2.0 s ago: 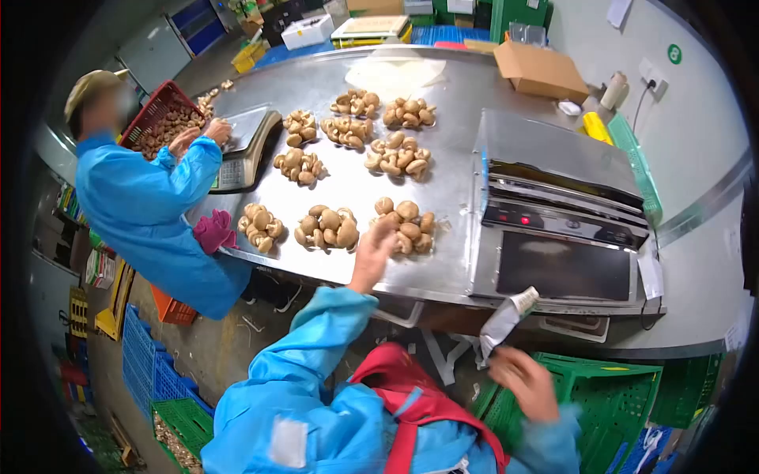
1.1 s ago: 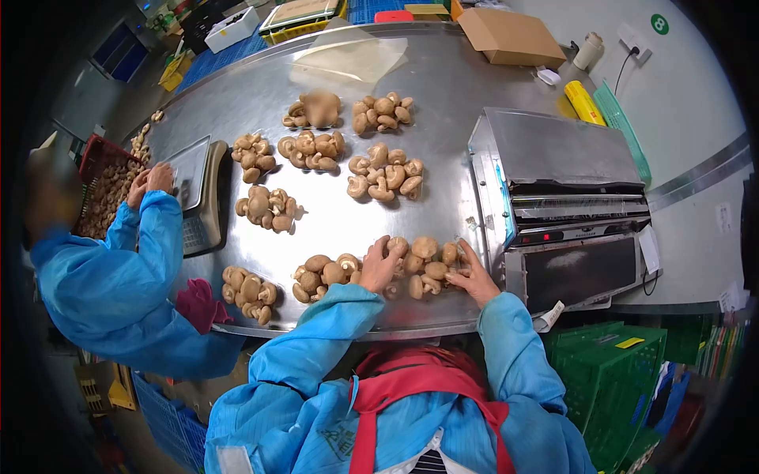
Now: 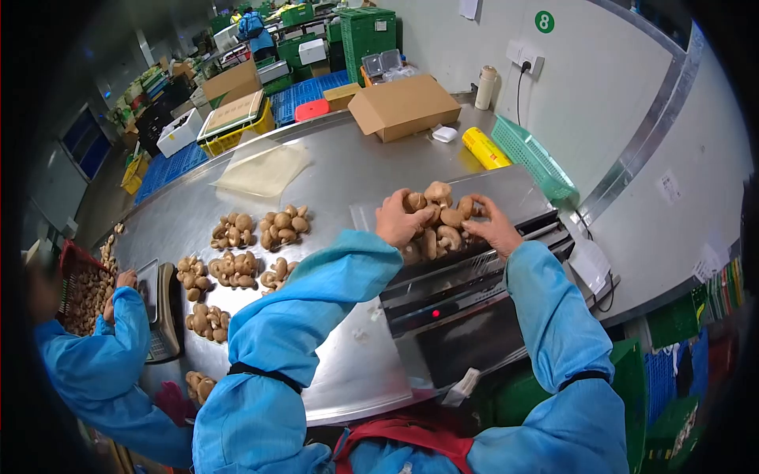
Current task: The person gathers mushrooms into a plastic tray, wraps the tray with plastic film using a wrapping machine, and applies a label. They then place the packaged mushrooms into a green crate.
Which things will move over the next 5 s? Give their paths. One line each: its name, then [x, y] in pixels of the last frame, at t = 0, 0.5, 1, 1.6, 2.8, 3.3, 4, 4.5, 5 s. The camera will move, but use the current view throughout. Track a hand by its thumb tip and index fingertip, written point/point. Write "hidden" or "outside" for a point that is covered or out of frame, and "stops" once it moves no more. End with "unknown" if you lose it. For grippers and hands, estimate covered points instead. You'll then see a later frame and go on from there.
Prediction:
small brown mushroom: hidden [437, 175] [437, 175] [428, 146] [472, 202] [474, 195] [445, 200] [451, 205] [451, 205]
round brown mushroom: [415, 203] [425, 205] [368, 194] [368, 201] [412, 201] [409, 188] [423, 202] [429, 222] [431, 225]
left hand: [429, 212]/[405, 192] [423, 208]/[412, 202] [362, 206]/[361, 199] [361, 207]/[358, 201] [403, 191]/[399, 203] [407, 194]/[401, 189] [420, 216]/[410, 197] [421, 235]/[412, 215] [433, 236]/[413, 201]
right hand: [463, 225]/[470, 196] [453, 168]/[452, 151] [459, 172]/[458, 162] [433, 157]/[430, 152] [471, 223]/[479, 194] [474, 216]/[481, 186] [459, 218]/[456, 194] [494, 216]/[492, 197] [445, 213]/[435, 190]

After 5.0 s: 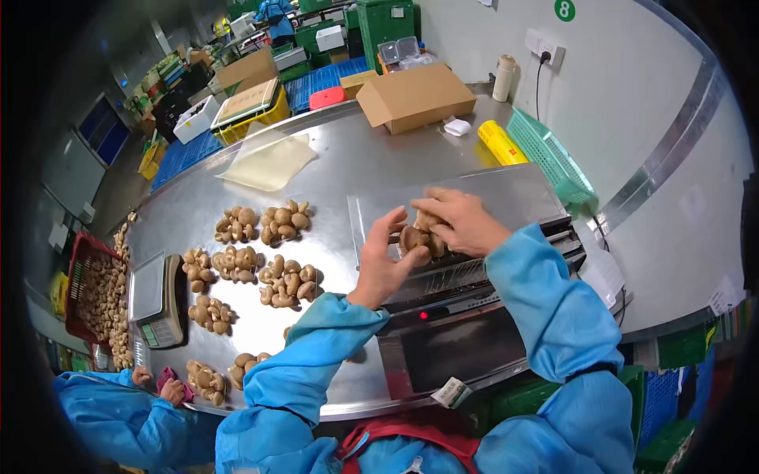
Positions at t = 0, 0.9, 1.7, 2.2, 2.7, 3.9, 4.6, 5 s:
round brown mushroom: [413, 242] [401, 213] [409, 219] [413, 232] [413, 232] [413, 232] [413, 232] hidden
clear plastic wrapping film: [451, 280] [451, 280] [457, 273] [458, 275] [455, 279] [454, 276] [446, 195] [431, 179]
left hand: [421, 249]/[400, 211] [411, 223]/[398, 197] [418, 227]/[400, 189] [408, 224]/[401, 205] [370, 210]/[378, 216] [395, 294]/[397, 289] [319, 199]/[325, 197] [358, 181]/[363, 162]
right hand: [435, 225]/[425, 198] [482, 224]/[485, 212] [515, 242]/[517, 235] [515, 240]/[516, 234] [488, 204]/[476, 204] [522, 251]/[521, 249] [554, 157]/[553, 142] [500, 166]/[472, 154]

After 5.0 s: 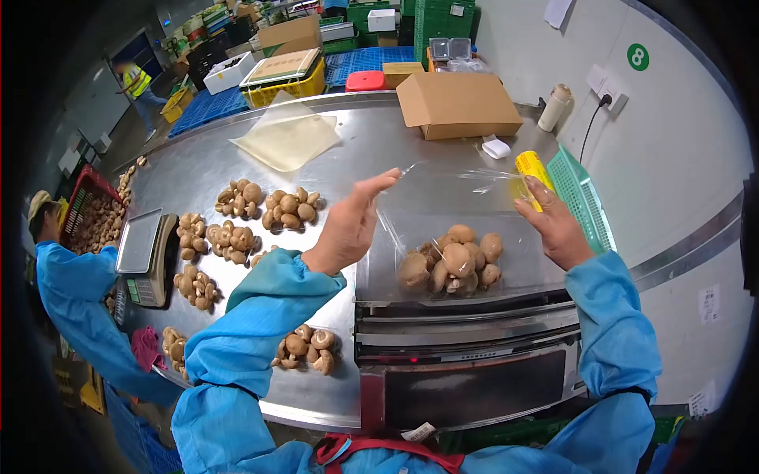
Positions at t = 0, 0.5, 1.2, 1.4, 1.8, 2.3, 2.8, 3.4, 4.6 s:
clear plastic tray of mushrooms: [451, 262] [452, 251] [461, 280] [461, 342] [442, 392] [445, 391] [444, 396] [439, 408] outside
clear plastic wrapping film: [463, 219] [452, 243] [461, 274] [460, 333] [443, 383] [451, 385] [449, 397] [465, 340] [465, 340]
left hand: [379, 205]/[389, 185] [402, 231]/[413, 210] [409, 255]/[419, 270] [405, 320]/[414, 332] [380, 387]/[386, 384] [385, 398]/[388, 401] [351, 374]/[360, 385] [372, 393]/[372, 399] outside
right hand: [541, 221]/[516, 202] [512, 233]/[496, 202] [516, 273]/[499, 271] [516, 330]/[502, 333] [506, 384]/[492, 383] [499, 408]/[498, 392] [500, 414]/[494, 422] [503, 428]/[495, 438] outside

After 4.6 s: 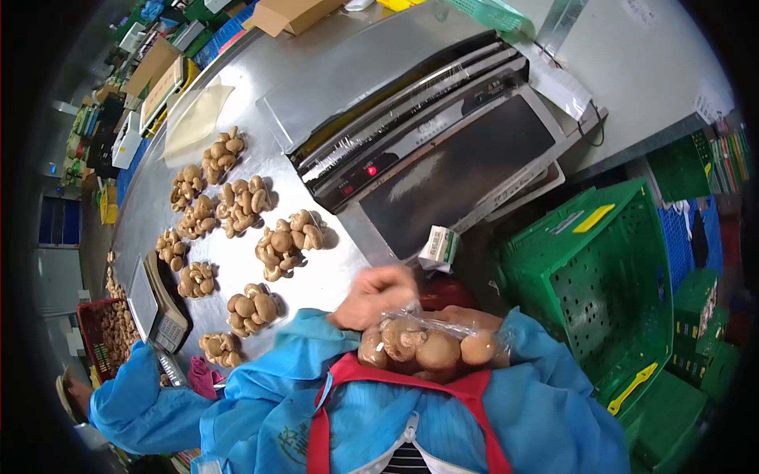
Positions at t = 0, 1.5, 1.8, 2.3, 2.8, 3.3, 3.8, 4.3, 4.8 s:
clear plastic tray of mushrooms: [429, 346] [586, 292] [605, 251] [596, 239] stops
clear plastic tray of mushrooms: [289, 244] [289, 244] [289, 244] [289, 244] [294, 237] [224, 169] [347, 70] stops
clear plastic wrapping film: [385, 122] [385, 122] [385, 122] [385, 122] [385, 122] [385, 122] [385, 122] [385, 116] [325, 9]
left hand: [399, 292]/[402, 298] [466, 283]/[496, 265] [531, 304]/[530, 283] [308, 305]/[305, 294] [258, 241]/[256, 245] [171, 177]/[193, 170] [274, 104]/[277, 107] [308, 161]/[318, 150] [203, 67]/[204, 55]
right hand: [424, 370]/[397, 340] [597, 319]/[595, 294] [621, 253]/[608, 247] [643, 205]/[634, 193] [303, 232]/[307, 204] [255, 137]/[268, 114] [416, 31]/[412, 27] [448, 67]/[438, 65] outside

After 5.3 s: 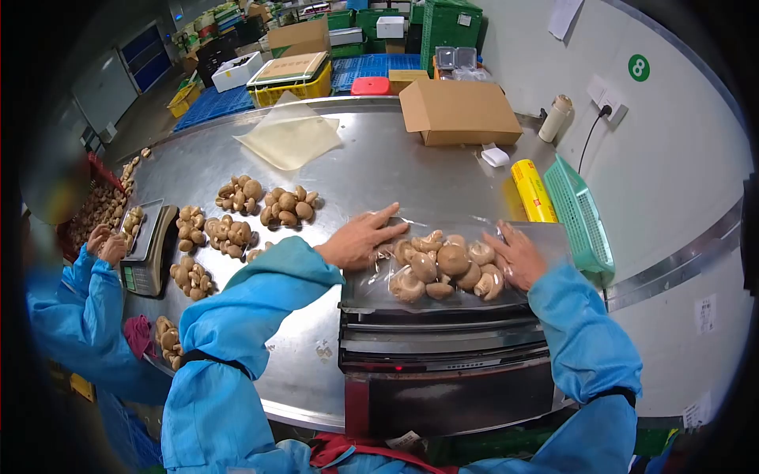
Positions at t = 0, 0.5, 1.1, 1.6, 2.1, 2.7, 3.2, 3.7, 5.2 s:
clear plastic tray of mushrooms: [445, 267] [443, 394] [435, 402] [402, 428] outside outside outside outside hidden
clear plastic tray of mushrooms: [133, 223] [133, 223] [133, 223] [133, 223] [133, 223] [133, 223] [133, 223] [133, 223] [448, 281]
clear plastic wrapping film: [445, 255] [444, 380] [439, 395] [452, 352] stops
left hand: [385, 249]/[405, 227] [382, 363]/[395, 376] [364, 387]/[367, 398] [358, 383]/[351, 383] [264, 376]/[271, 376] [292, 436]/[332, 436] outside [388, 462]/[393, 450] [395, 242]/[405, 244]
right hand: [497, 259]/[487, 236] [508, 359]/[492, 366] [502, 385]/[495, 396] [462, 437]/[455, 440] outside outside outside outside [494, 288]/[498, 257]

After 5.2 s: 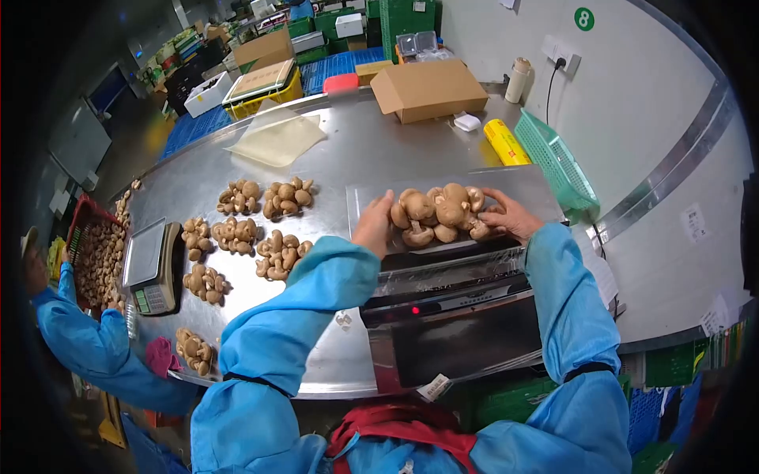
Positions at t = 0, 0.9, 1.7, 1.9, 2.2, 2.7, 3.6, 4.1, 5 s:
clear plastic tray of mushrooms: [441, 214] [420, 225] [443, 223] [457, 250] [453, 344] [450, 342] [389, 446] [347, 450] [554, 456]
clear plastic wrapping film: [448, 275] [463, 279] [434, 205] [450, 237] [450, 324] [452, 334] [439, 290] hidden hidden
left hand: [390, 192]/[398, 197] [358, 288]/[367, 290] [397, 210]/[401, 196] [399, 232]/[413, 238] [392, 338]/[399, 337] [380, 339]/[384, 348] [374, 418]/[381, 423] [231, 355]/[253, 348] [504, 472]/[509, 455]
right hand: [482, 216]/[481, 194] [551, 244]/[549, 244] [481, 199]/[472, 190] [499, 213]/[486, 219] [506, 313]/[495, 318] [519, 325]/[513, 339] [402, 444]/[399, 443] outside/[372, 440] [566, 463]/[564, 467]

